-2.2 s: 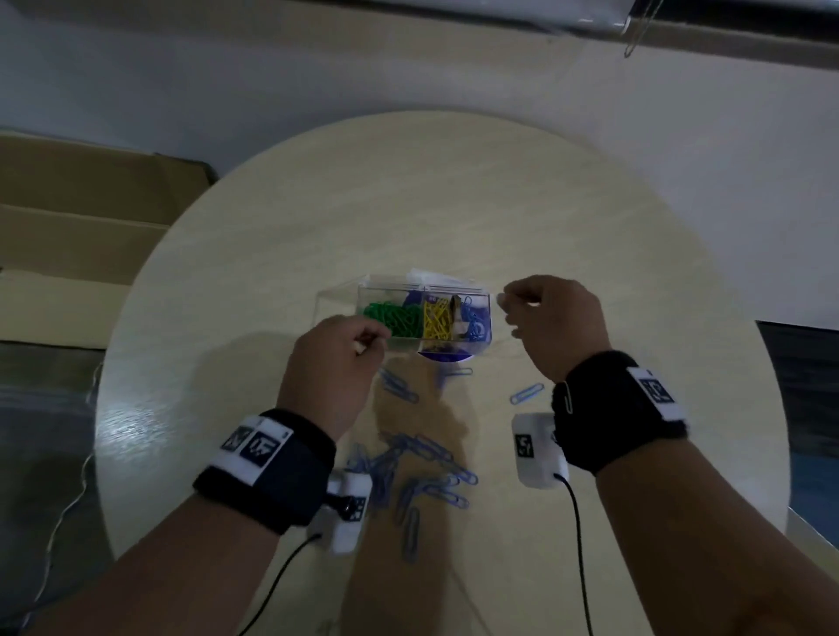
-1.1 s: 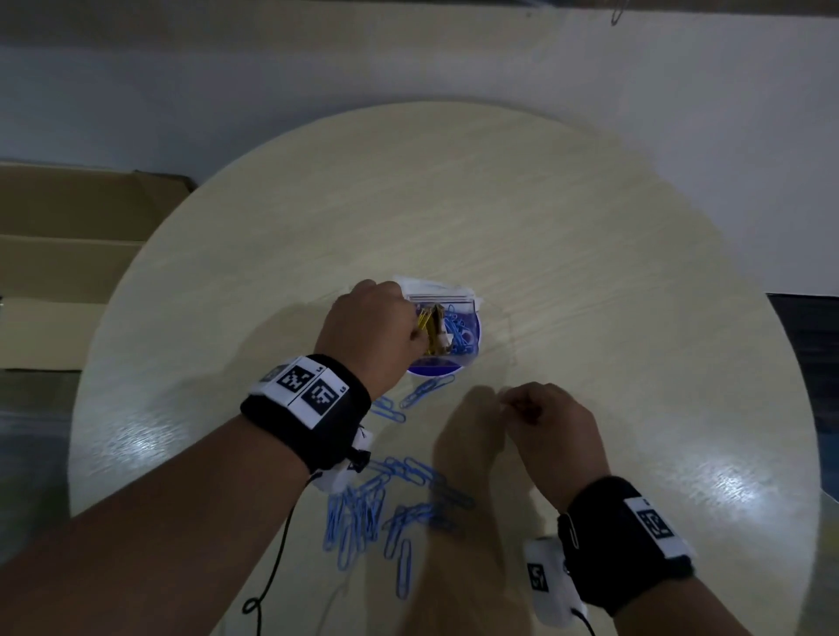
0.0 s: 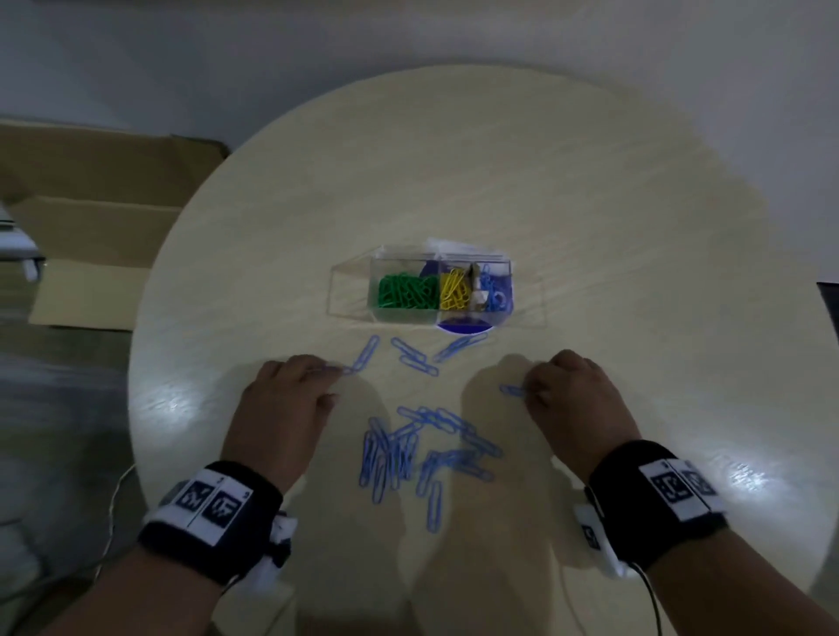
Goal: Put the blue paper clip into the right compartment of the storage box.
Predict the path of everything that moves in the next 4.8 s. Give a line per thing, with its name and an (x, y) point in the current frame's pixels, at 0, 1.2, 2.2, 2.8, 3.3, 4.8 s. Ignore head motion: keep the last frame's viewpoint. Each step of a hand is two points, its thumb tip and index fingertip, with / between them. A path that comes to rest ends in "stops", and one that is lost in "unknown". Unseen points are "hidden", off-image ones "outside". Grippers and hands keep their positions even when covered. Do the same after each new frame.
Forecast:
blue paper clip: (513, 389) (460, 421) hidden hidden hidden hidden
blue paper clip: (366, 351) (366, 351) (366, 351) (366, 351) (379, 365) hidden
pair of blue paper clips: (458, 346) (458, 346) (458, 346) (458, 346) (458, 358) (537, 274)
bunch of blue paper clips: (387, 456) (381, 430) hidden hidden hidden hidden
left hand: (328, 399)/(336, 380) (381, 455)/(376, 444) (396, 290)/(401, 283) (343, 337)/(351, 335) (367, 369)/(370, 369) (412, 284)/(418, 274)
right hand: (534, 403)/(532, 402) (473, 434)/(472, 428) (508, 278)/(510, 278) (494, 291)/(494, 291) (479, 368)/(462, 346) (522, 275)/(520, 268)

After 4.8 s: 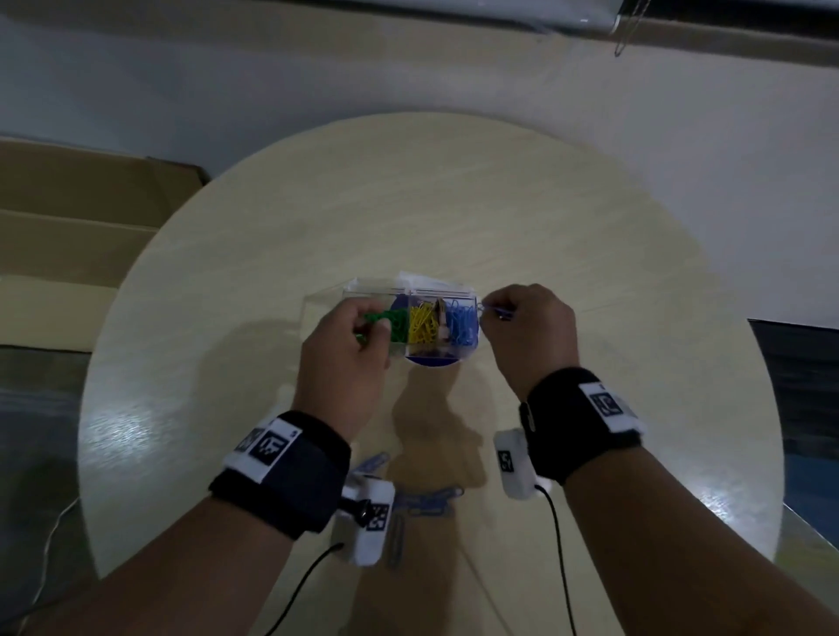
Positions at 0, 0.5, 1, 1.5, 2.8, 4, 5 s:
bunch of blue paper clips: (354, 480) (354, 480) (360, 494) (408, 360) hidden hidden hidden
bunch of blue paper clips: (431, 501) (431, 501) (428, 522) (448, 501) hidden hidden hidden
blue paper clip: (371, 463) (371, 463) (371, 463) (371, 463) (371, 463) (392, 408) hidden
left hand: (380, 319)/(386, 309) (327, 447)/(320, 455) (350, 508)/(342, 505) (411, 377)/(411, 373) (330, 326)/(338, 323) (386, 417)/(387, 420) (356, 302)/(358, 299)
right hand: (486, 313)/(484, 305) (475, 357)/(474, 345) (444, 548)/(441, 541) (475, 525)/(463, 514) (464, 325)/(464, 338) (430, 535)/(424, 534) (469, 319)/(477, 303)

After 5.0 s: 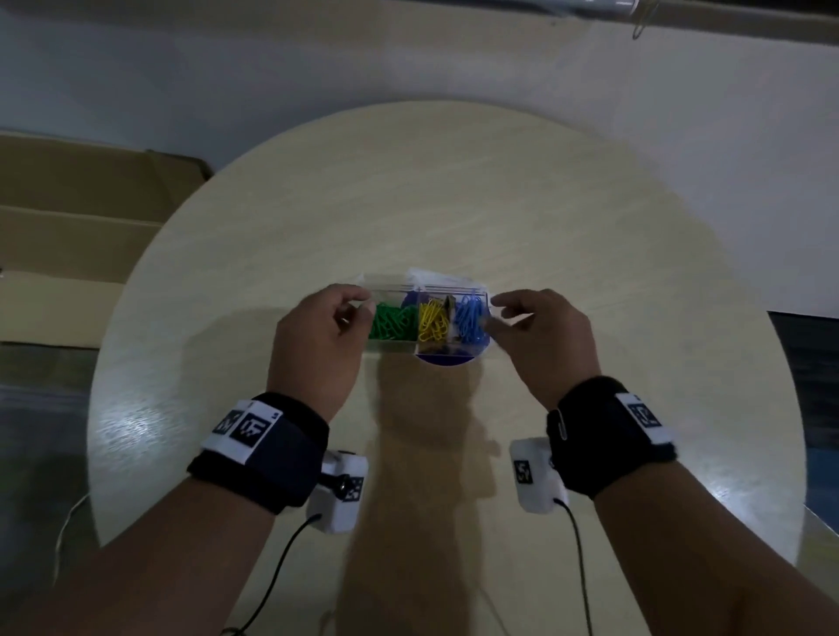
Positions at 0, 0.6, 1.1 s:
left hand: (368, 302)/(370, 298) (335, 286)/(337, 298) (341, 279)/(367, 268)
right hand: (485, 318)/(492, 302) (490, 304)/(504, 304) (512, 262)/(478, 280)

